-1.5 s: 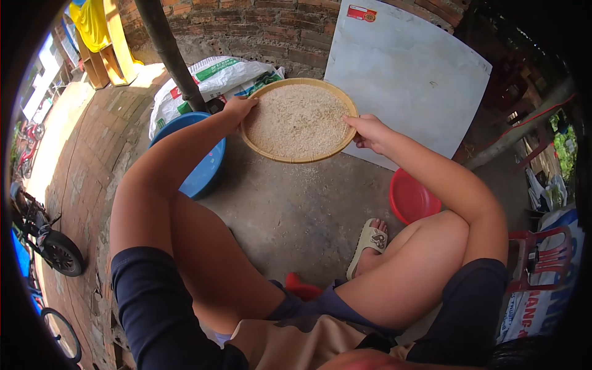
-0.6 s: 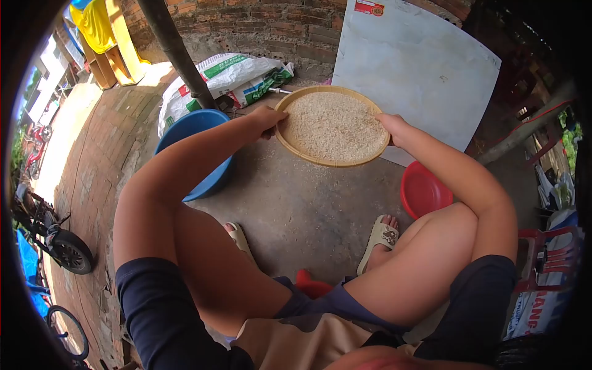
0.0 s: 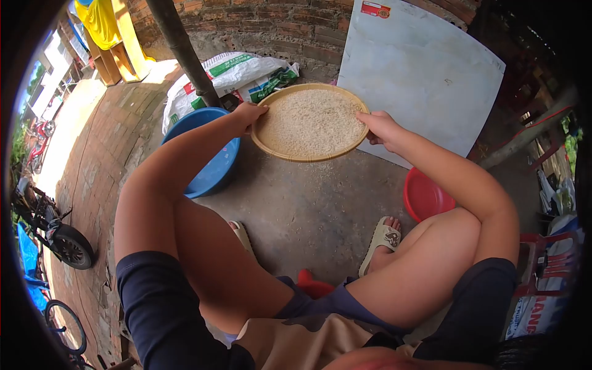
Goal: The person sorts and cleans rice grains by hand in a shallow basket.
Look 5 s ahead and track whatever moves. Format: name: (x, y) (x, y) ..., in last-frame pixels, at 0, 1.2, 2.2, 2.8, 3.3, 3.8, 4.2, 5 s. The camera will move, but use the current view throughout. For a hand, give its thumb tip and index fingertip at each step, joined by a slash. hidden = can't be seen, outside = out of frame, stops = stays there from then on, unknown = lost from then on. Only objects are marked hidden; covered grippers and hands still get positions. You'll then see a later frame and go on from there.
round shallow woven basket of rice: (310, 122) (336, 123) (318, 186) stops
left hand: (268, 106)/(268, 113) (290, 98)/(286, 105) (288, 177)/(282, 178) (341, 186)/(340, 174) (326, 195)/(328, 195) (318, 181)/(319, 176) (303, 175)/(299, 166) (294, 170)/(298, 177)
right hand: (358, 115)/(360, 124) (383, 119)/(382, 129) (352, 181)/(355, 186) (351, 183)/(354, 187) (350, 177)/(356, 176) (319, 170)/(311, 171) (319, 150)/(311, 150) (321, 195)/(320, 190)

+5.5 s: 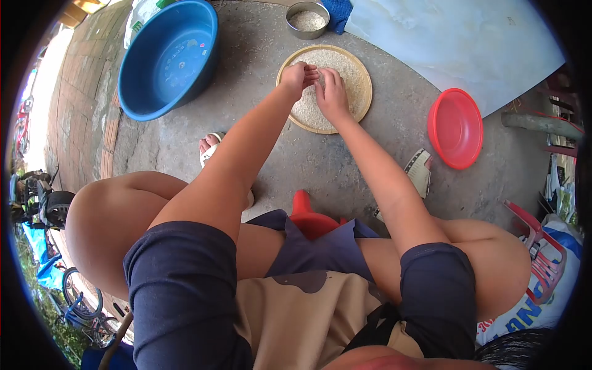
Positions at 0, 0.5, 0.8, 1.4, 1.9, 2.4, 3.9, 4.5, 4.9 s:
left hand: (306, 64)/(314, 68) (297, 73)/(304, 80) (308, 63)/(315, 66) (294, 61)/(301, 63) (298, 60)/(305, 63) (311, 42)/(319, 45) (291, 75)/(299, 82) (293, 69)/(302, 74) (307, 73)/(315, 79)
right hand: (319, 81)/(319, 72) (324, 86)/(321, 82) (310, 81)/(321, 65) (296, 71)/(297, 62) (314, 64)/(315, 61) (330, 68)/(334, 60) (318, 91)/(327, 95) (334, 99)/(341, 92) (307, 86)/(310, 80)

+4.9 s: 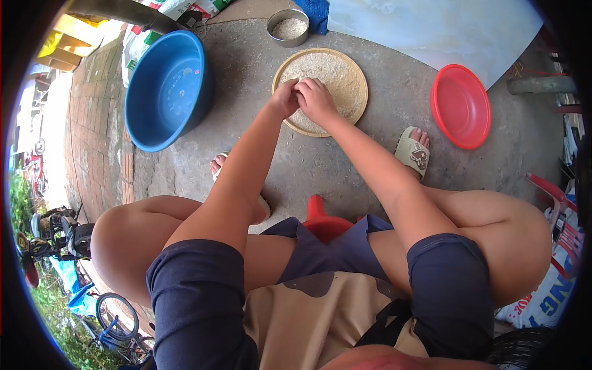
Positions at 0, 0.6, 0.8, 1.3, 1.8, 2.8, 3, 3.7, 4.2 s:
left hand: (297, 80)/(306, 85) (283, 84)/(293, 89) (293, 80)/(302, 83) (278, 85)/(288, 88) (293, 83)/(302, 87) (345, 83)/(342, 83) (320, 86)/(315, 71) (335, 86)/(334, 81) (317, 87)/(318, 73)
right hand: (298, 94)/(300, 87) (315, 97)/(318, 95) (292, 95)/(293, 88) (335, 98)/(336, 95) (321, 93)/(322, 83) (335, 77)/(323, 78) (338, 83)/(325, 88) (341, 83)/(332, 85) (338, 82)/(328, 88)

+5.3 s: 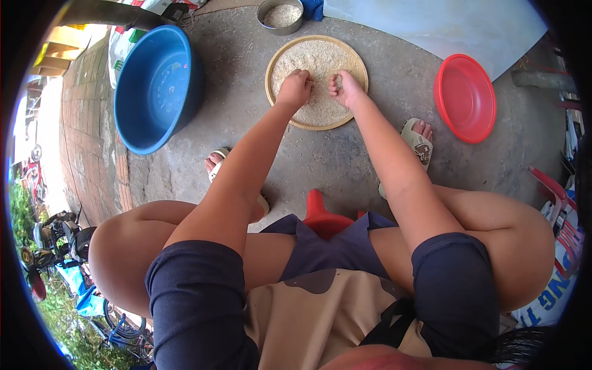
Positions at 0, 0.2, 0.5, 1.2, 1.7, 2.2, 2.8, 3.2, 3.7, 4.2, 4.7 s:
left hand: (311, 83)/(311, 77) (318, 66)/(316, 63) (329, 68)/(325, 61) (353, 82)/(355, 64) (341, 114)/(345, 106) (340, 71)/(340, 67) (338, 75)/(333, 57) (362, 88)/(362, 74) (333, 125)/(338, 118) (312, 89)/(313, 86) (298, 77)/(294, 64)
right hand: (336, 71)/(330, 78) (337, 71)/(326, 75) (340, 69)/(330, 71) (358, 62)/(357, 68) (360, 62)/(355, 67) (361, 61)/(348, 65) (359, 60)/(360, 66) (367, 55)/(366, 59) (359, 57)/(357, 60) (345, 64)/(336, 69) (331, 57)/(321, 59)

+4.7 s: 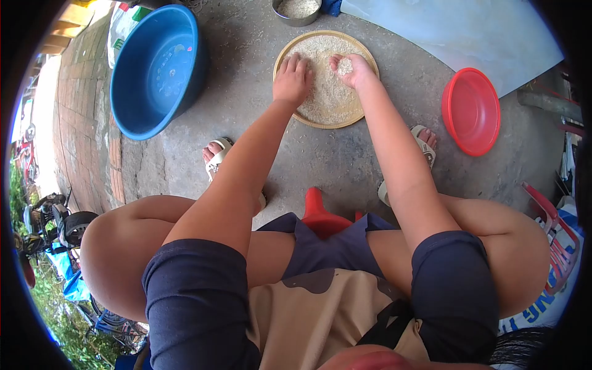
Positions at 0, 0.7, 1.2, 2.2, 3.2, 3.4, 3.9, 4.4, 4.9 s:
left hand: (310, 72)/(306, 58) (309, 77)/(308, 60) (304, 73)/(306, 73) (295, 68)/(305, 68) (289, 69)/(297, 73) (283, 73)/(291, 77) (289, 70)/(298, 74) (289, 64)/(300, 65) (284, 72)/(295, 76)
right hand: (345, 55)/(334, 56) (331, 73)/(338, 57) (323, 73)/(322, 71) (297, 79)/(297, 74) (335, 80)/(336, 75) (336, 84)/(336, 81) (326, 82)/(327, 72) (290, 77)/(290, 71) (331, 79)/(331, 76)

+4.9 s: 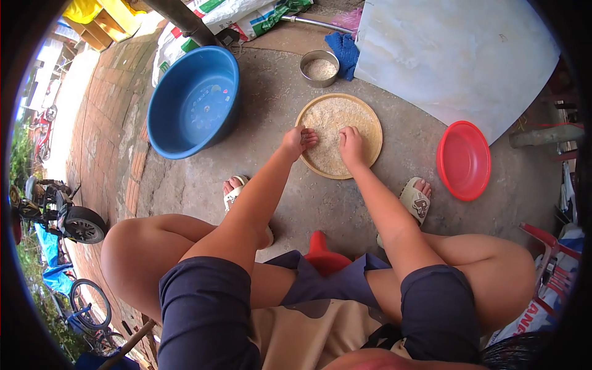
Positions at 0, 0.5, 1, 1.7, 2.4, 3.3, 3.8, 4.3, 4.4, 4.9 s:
round shallow woven basket of rice: (339, 136) (339, 136) (339, 136) (339, 136) (339, 136) (339, 136) (339, 137) (307, 142) (320, 142) (313, 141)
left hand: (304, 126)/(312, 130) (316, 120)/(324, 120) (306, 95)/(312, 99) (309, 121)/(318, 124) (309, 119)/(318, 122) (313, 73)/(321, 74) (300, 130)/(293, 128) (270, 134)/(264, 140) (281, 135)/(275, 141) (274, 132)/(268, 138)
right hand: (342, 135)/(342, 132) (353, 139)/(357, 130) (345, 141)/(347, 136) (342, 143)/(341, 135) (343, 140)/(346, 128) (358, 144)/(361, 133) (377, 133)/(385, 126) (348, 129)/(352, 129) (362, 129)/(366, 130) (354, 128)/(359, 130)

